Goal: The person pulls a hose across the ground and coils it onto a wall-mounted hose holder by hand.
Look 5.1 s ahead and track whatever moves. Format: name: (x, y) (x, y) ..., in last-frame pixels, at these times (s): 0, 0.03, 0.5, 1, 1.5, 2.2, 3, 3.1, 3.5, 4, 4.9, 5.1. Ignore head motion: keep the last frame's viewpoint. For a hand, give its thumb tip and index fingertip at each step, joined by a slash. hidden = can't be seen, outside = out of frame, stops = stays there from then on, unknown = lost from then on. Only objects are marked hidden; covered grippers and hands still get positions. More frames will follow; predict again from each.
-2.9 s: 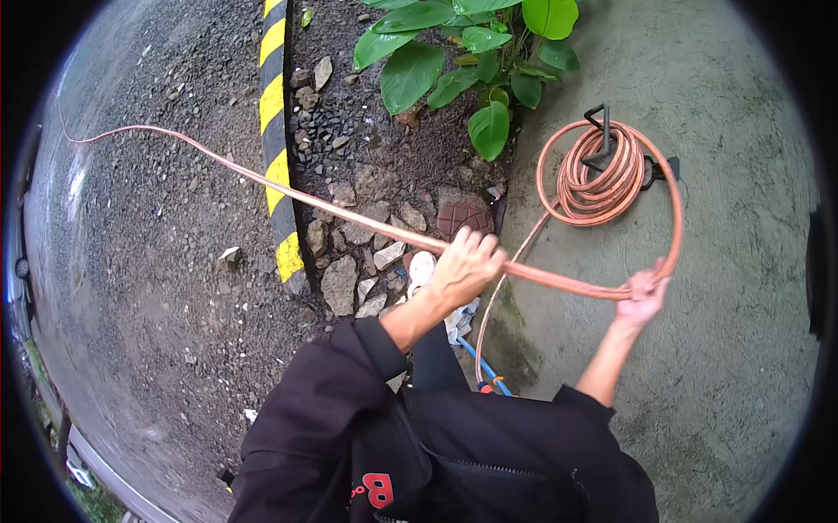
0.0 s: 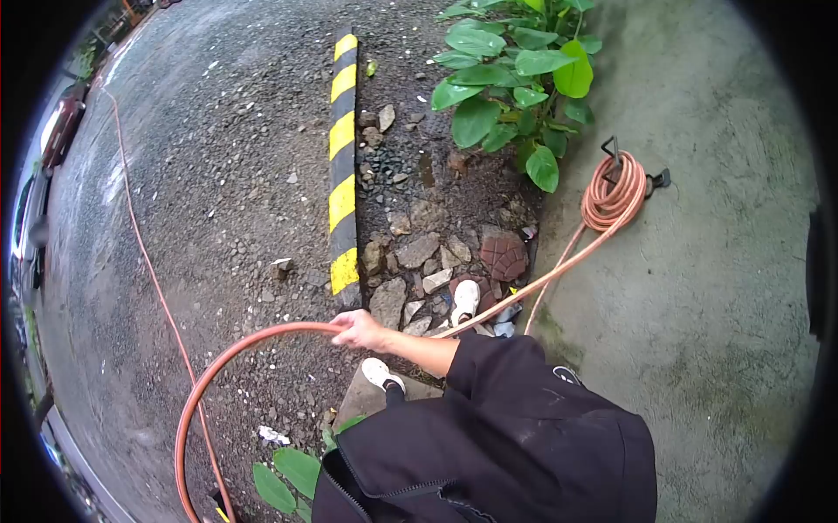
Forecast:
orange garden hose: (305, 317) (302, 318) (427, 270) (576, 160) (620, 179) (537, 251) (336, 426) (356, 419) (332, 358) (417, 139) (604, 145) (622, 157)

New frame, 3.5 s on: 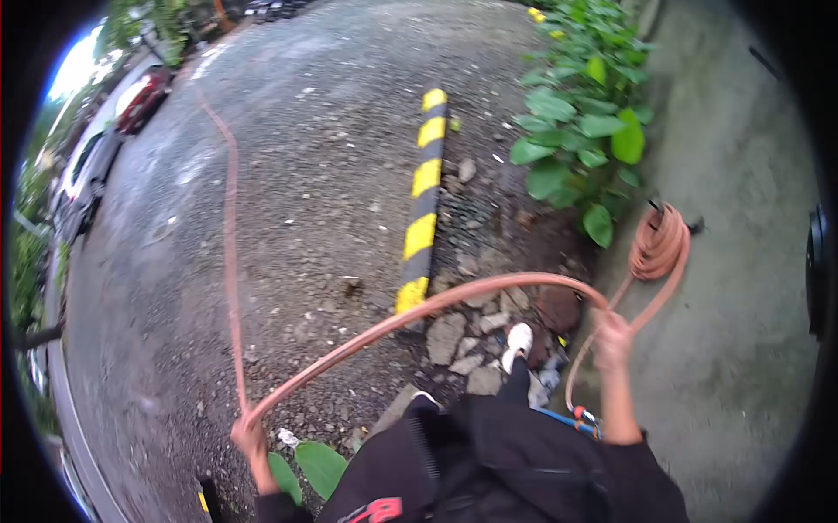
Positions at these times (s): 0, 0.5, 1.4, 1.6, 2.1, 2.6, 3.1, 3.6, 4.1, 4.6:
orange garden hose: (439, 302) (519, 162) (649, 195) (664, 204) (663, 236) (629, 282) (641, 279) (647, 267) (606, 315) (520, 324)
left hand: (255, 410)/(253, 407) (412, 284)/(396, 300) (660, 204)/(646, 225) (658, 219)/(642, 236) (629, 257)/(609, 264) (586, 335)/(563, 334) (592, 319)/(571, 318) (595, 302)/(576, 302) (552, 357)/(535, 359) (532, 357)/(541, 336)
right hand: (600, 316)/(598, 312) (578, 252)/(575, 260) (678, 182)/(678, 185) (697, 189)/(695, 190) (705, 223)/(698, 215) (657, 219)/(652, 228) (693, 214)/(686, 214) (703, 229)/(696, 228) (567, 262)/(581, 250) (487, 287)/(486, 294)

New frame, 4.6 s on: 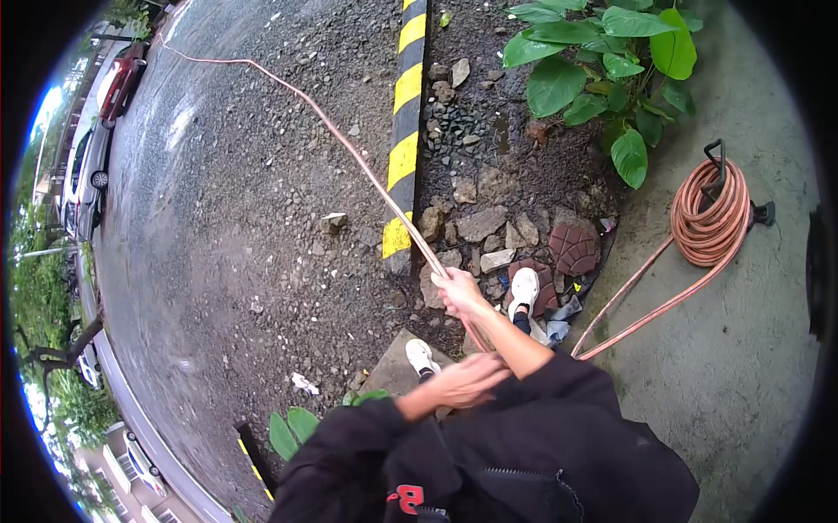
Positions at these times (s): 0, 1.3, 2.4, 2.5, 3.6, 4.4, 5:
orange garden hose: (478, 335) (675, 163) (665, 126) (662, 133) (719, 170) (684, 224) (709, 218)
left hand: (486, 386)/(501, 362) (712, 286)/(674, 311) (669, 188)/(644, 228) (666, 198)/(644, 230) (678, 230)/(673, 230) (601, 216)/(595, 216) (678, 245)/(669, 223)
right hand: (435, 281)/(436, 287) (715, 157)/(719, 143) (754, 147)/(759, 137) (744, 145)/(749, 139) (787, 171)/(790, 171) (755, 223)/(760, 210) (759, 204)/(757, 195)

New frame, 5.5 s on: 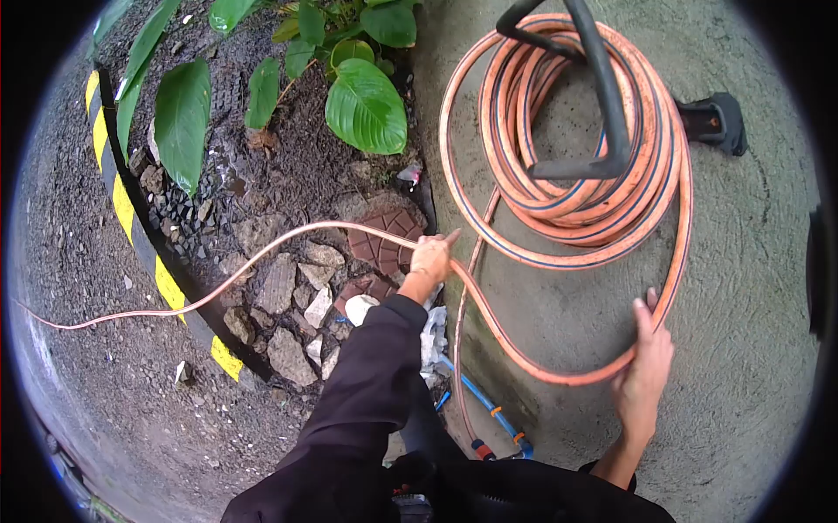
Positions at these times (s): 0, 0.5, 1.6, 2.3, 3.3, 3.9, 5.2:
orange garden hose: (524, 362) (409, 344) (272, 322) (293, 316) outside (146, 520) (491, 492)
left hand: (462, 268)/(455, 230) (362, 347)/(354, 349) (264, 455)/(252, 448) (223, 402)/(207, 393) (128, 470)/(131, 465) outside (355, 482)/(330, 483)
right hand: (632, 346)/(643, 299) (448, 348)/(468, 303) (313, 355)/(312, 340) (310, 330)/(313, 322) outside unknown

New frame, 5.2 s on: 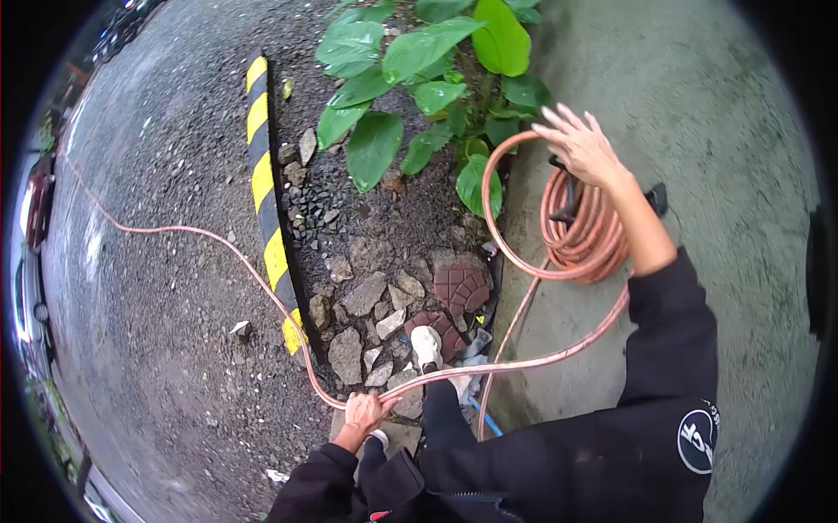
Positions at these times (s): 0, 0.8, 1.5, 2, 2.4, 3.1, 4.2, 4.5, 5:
orange garden hose: (511, 366) (482, 327) (483, 366) (459, 356) (468, 333) (294, 418) outside outside (259, 322)
left hand: (401, 402)/(375, 406) (369, 384)/(353, 398) (379, 398)/(367, 397) (373, 393)/(358, 387) (382, 384)/(366, 382) (336, 449)/(329, 433) (218, 511)/(229, 518) outside outside
right hand: (559, 144)/(547, 127) (622, 162)/(620, 157) (457, 267)/(449, 245) (534, 253)/(532, 227) (566, 200)/(570, 183) (303, 417)/(318, 408) outside outside/(346, 514) (427, 275)/(428, 260)

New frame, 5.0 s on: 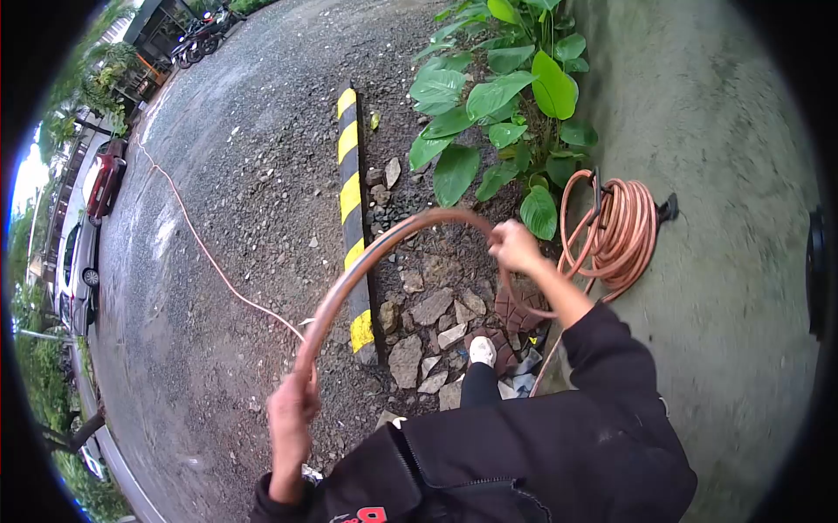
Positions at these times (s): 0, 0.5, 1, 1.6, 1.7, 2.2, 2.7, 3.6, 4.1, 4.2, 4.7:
orange garden hose: (386, 242) (514, 184) (594, 200) (549, 324) (455, 371) (382, 378) (258, 455) (502, 503) (446, 491) (371, 443) outside
left hand: (286, 375)/(307, 395) (496, 209)/(491, 233) (563, 205)/(554, 219) (539, 346)/(533, 343) (532, 362)/(527, 356) (369, 443)/(361, 427) (222, 371)/(193, 349) (357, 363)/(369, 341) (286, 403)/(282, 407) (258, 445)/(257, 450) outside
right hand: (494, 252)/(496, 241) (569, 158)/(570, 153) (646, 135)/(646, 131) (531, 218)/(523, 197) (426, 289)/(440, 266) (415, 390)/(421, 384) outside unknown

